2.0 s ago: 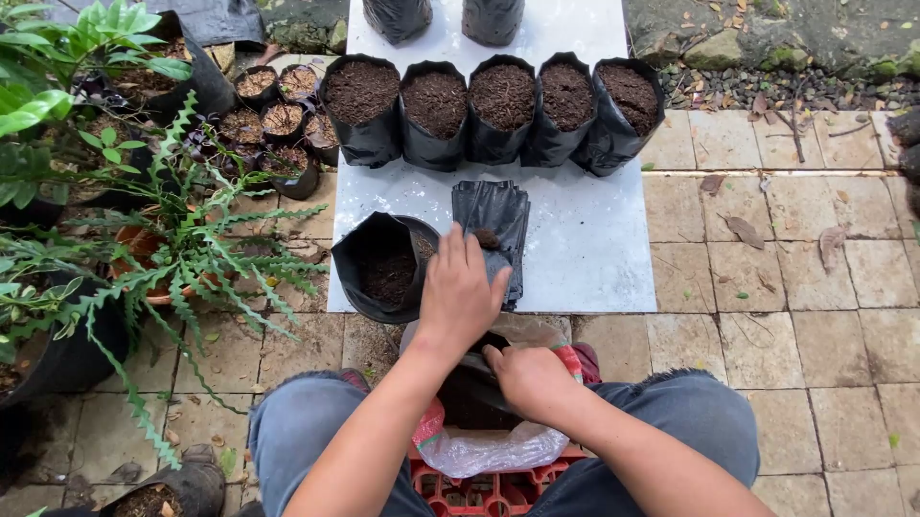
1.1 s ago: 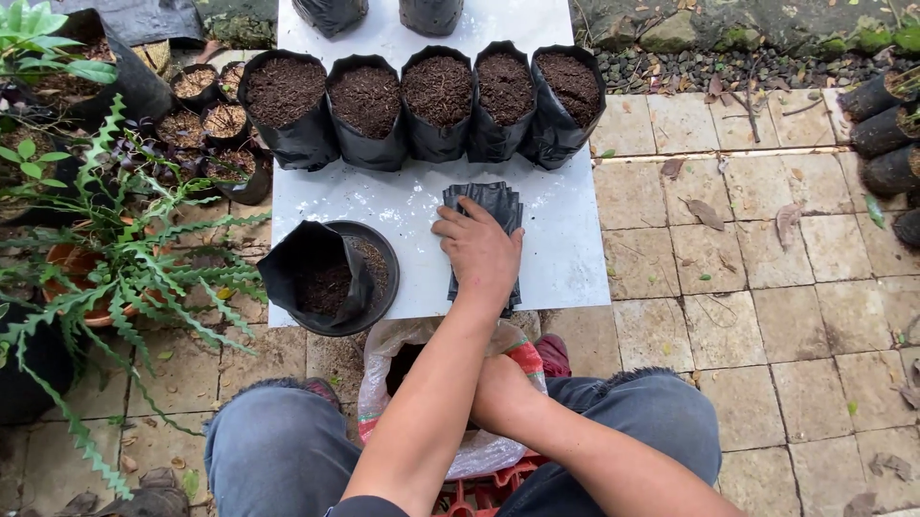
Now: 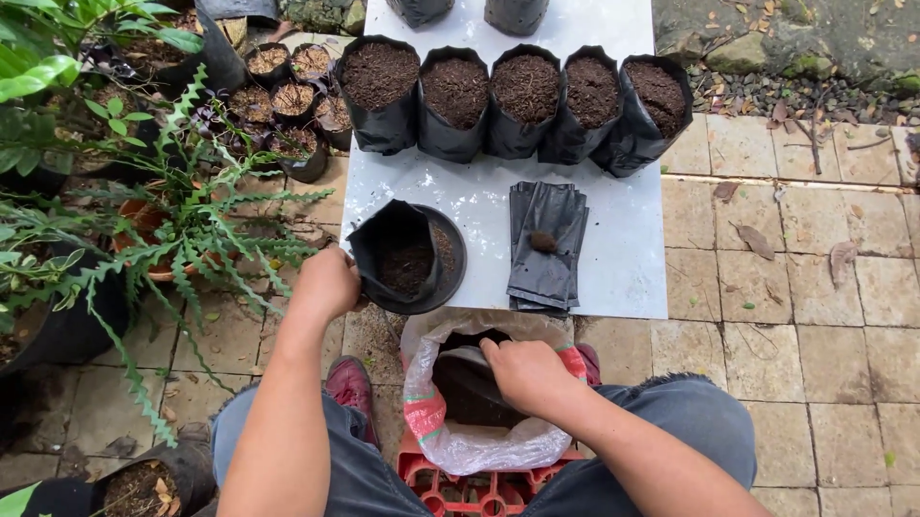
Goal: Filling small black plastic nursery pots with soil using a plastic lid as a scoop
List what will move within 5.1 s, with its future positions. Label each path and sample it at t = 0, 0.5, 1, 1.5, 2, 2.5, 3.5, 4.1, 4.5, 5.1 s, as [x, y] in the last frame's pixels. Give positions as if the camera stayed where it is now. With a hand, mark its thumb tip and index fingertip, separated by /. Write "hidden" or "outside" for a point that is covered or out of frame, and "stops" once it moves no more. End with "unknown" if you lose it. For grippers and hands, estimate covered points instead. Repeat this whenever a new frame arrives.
open black plastic nursery bag: [394, 256] [419, 253] [425, 249] [425, 249] [426, 237] [427, 236] [430, 250] stops
round dark gray plastic lid: [471, 376] [467, 380] [466, 378] [467, 378] [469, 371] [467, 368] hidden [476, 381] [490, 375] [499, 380]
black plastic saucer: [423, 260] [433, 260] [441, 261] stops
left hand: [356, 272]/[355, 290] [379, 269]/[373, 283] [318, 239]/[326, 231] [344, 253]/[330, 233] [445, 282]/[438, 277] [480, 290]/[434, 256] [407, 231]/[401, 223] [437, 289]/[414, 292] [409, 243]/[407, 247] [405, 243]/[403, 243]
right hand: [501, 365]/[491, 348] [496, 365]/[487, 351] [497, 364]/[486, 347] [498, 363]/[488, 347] [502, 362]/[495, 344] [501, 364]/[491, 344] [478, 374]/[478, 362] [494, 367]/[488, 352] [508, 354]/[511, 343] [517, 360]/[525, 359]

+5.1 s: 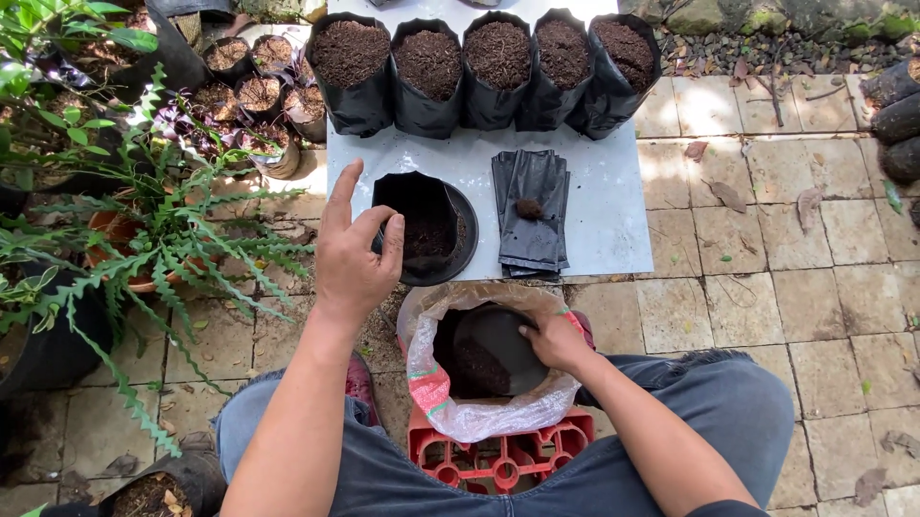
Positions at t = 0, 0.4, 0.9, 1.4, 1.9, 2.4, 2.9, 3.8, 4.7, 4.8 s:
open black plastic nursery bag: [418, 223] [417, 223] [415, 225] [411, 226] [408, 246] [405, 244] [396, 242] [405, 250] [413, 255] [413, 255]
round dark gray plastic lid: [499, 349] [533, 344] [540, 337] [519, 203] [466, 159] [461, 165] [450, 176] [441, 185] [431, 184] [430, 184]
left hand: [398, 214]/[395, 215] [390, 213]/[391, 214] [393, 212]/[391, 219] [398, 202]/[398, 194] [380, 192]/[394, 181] [377, 183]/[377, 186] [370, 178]/[376, 184] [382, 206]/[367, 201] [384, 217]/[371, 213] [384, 217]/[371, 213]
right hand: [515, 327]/[522, 327] [557, 321]/[559, 320] [560, 311]/[563, 314] [566, 187]/[565, 195] [517, 145]/[513, 140] [516, 146]/[503, 145] [503, 159]/[493, 146] [487, 167]/[482, 154] [482, 180]/[473, 151] [481, 180]/[471, 149]

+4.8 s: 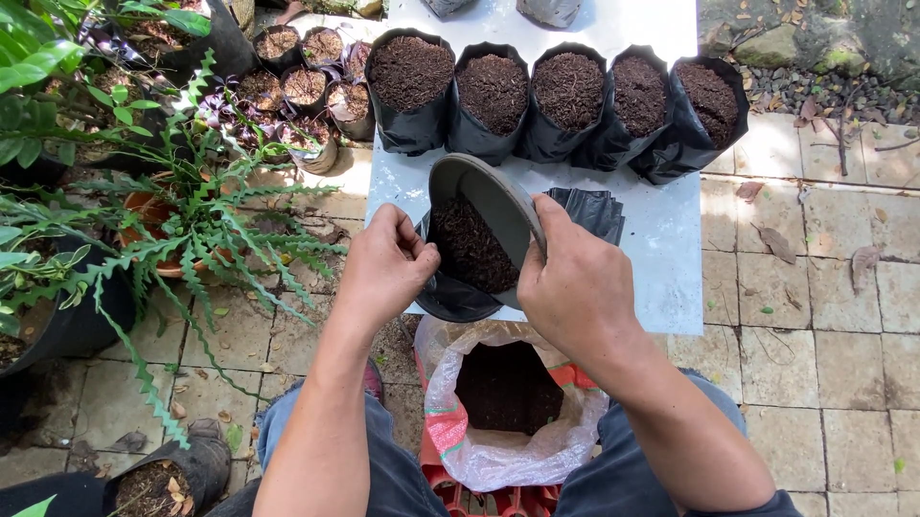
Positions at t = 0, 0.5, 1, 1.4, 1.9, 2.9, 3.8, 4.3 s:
open black plastic nursery bag: [451, 290] [459, 280] [461, 271] [458, 269] [460, 254] [457, 233] [447, 241] [446, 243]
round dark gray plastic lid: [486, 230] [480, 222] [474, 218] [463, 222] [472, 222] [548, 194] [489, 207] [480, 207]
left hand: [429, 252]/[415, 247] [427, 252]/[412, 245] [423, 250]/[411, 247] [414, 249]/[405, 246] [467, 288]/[457, 280] [497, 265]/[464, 278] [486, 274]/[477, 248] [508, 294]/[472, 251]
right hand: [543, 235]/[534, 197] [535, 249]/[526, 197] [527, 253]/[516, 193] [523, 256]/[504, 200] [534, 252]/[517, 194] [619, 216]/[612, 164] [553, 243]/[542, 182] [540, 244]/[533, 182]

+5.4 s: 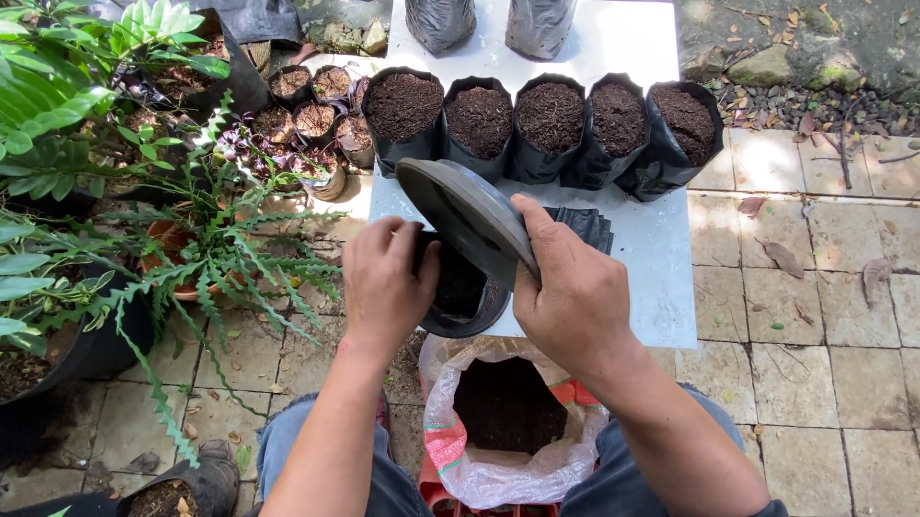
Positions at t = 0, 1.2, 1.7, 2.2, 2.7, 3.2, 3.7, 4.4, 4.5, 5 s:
open black plastic nursery bag: [453, 280] [437, 258] [447, 282] [447, 279] [449, 277] [450, 277] [448, 272] stops
round dark gray plastic lid: [467, 221] [495, 211] [480, 223] [587, 211] [573, 262] stops
left hand: [434, 243]/[420, 226] [496, 297]/[479, 302] [412, 253]/[406, 260] [416, 258]/[397, 257] [416, 257]/[413, 267] [416, 272]/[406, 300] [406, 266]/[400, 300] [415, 264]/[393, 297] [414, 270]/[395, 306] [404, 266]/[392, 300]
right hand: [526, 251]/[514, 197] [541, 243]/[535, 189] [531, 243]/[519, 194] [644, 200]/[649, 188] [606, 241]/[617, 250] [548, 218]/[574, 200] [483, 252]/[479, 249] [476, 256]/[493, 258] [468, 262]/[491, 264] [487, 252]/[489, 259]

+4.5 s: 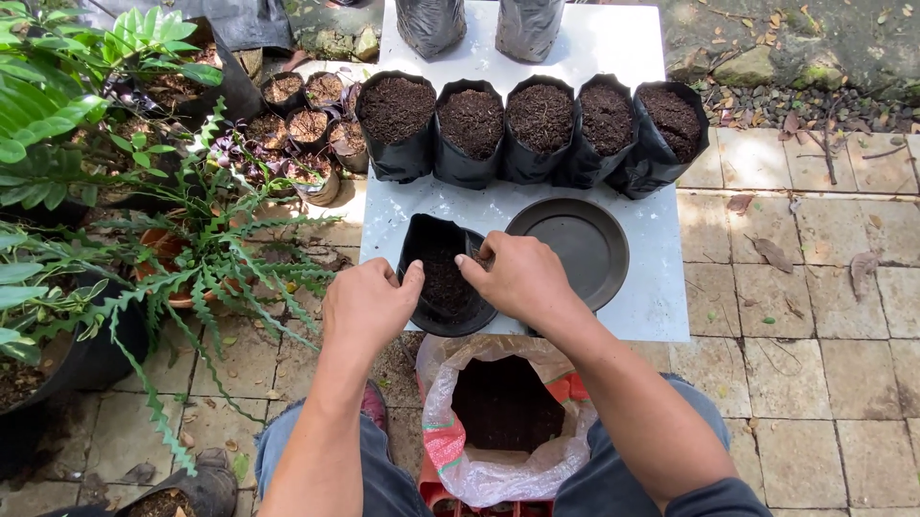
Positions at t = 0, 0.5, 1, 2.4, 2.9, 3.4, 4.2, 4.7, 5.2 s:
left hand: [411, 267]/[392, 303] [400, 264]/[389, 297] [426, 266]/[406, 301] [405, 268]/[389, 293] [419, 239]/[408, 253] [417, 248]/[400, 251] [404, 243]/[400, 239] [407, 248]/[397, 248] [425, 246]/[396, 233]
right hand: [464, 258]/[486, 260] [483, 248]/[484, 255] [478, 251]/[489, 250] [482, 254]/[483, 228] [484, 276]/[486, 219] [476, 271]/[496, 218] [475, 261]/[479, 212] [475, 263]/[475, 217] [468, 263]/[479, 218]

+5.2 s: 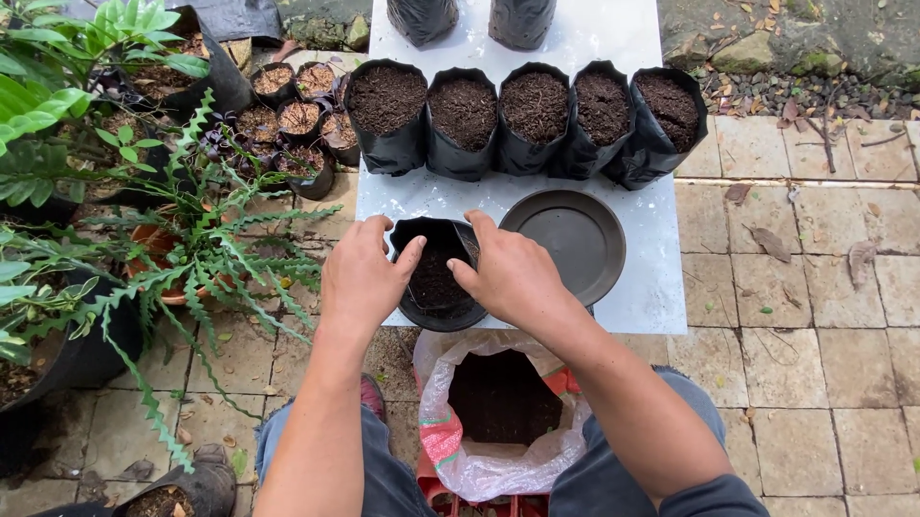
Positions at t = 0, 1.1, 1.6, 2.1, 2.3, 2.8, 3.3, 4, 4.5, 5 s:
round dark gray plastic lid: [562, 248] [562, 248] [562, 248] [562, 248] [562, 248] [559, 250] [505, 389] [496, 417] [492, 431] [510, 398]
left hand: [419, 242]/[390, 230] [414, 233]/[392, 237] [418, 234]/[393, 238] [412, 234]/[389, 240] [410, 234]/[387, 240] [411, 240]/[386, 235] [403, 233]/[383, 229] [391, 238]/[375, 237] stops

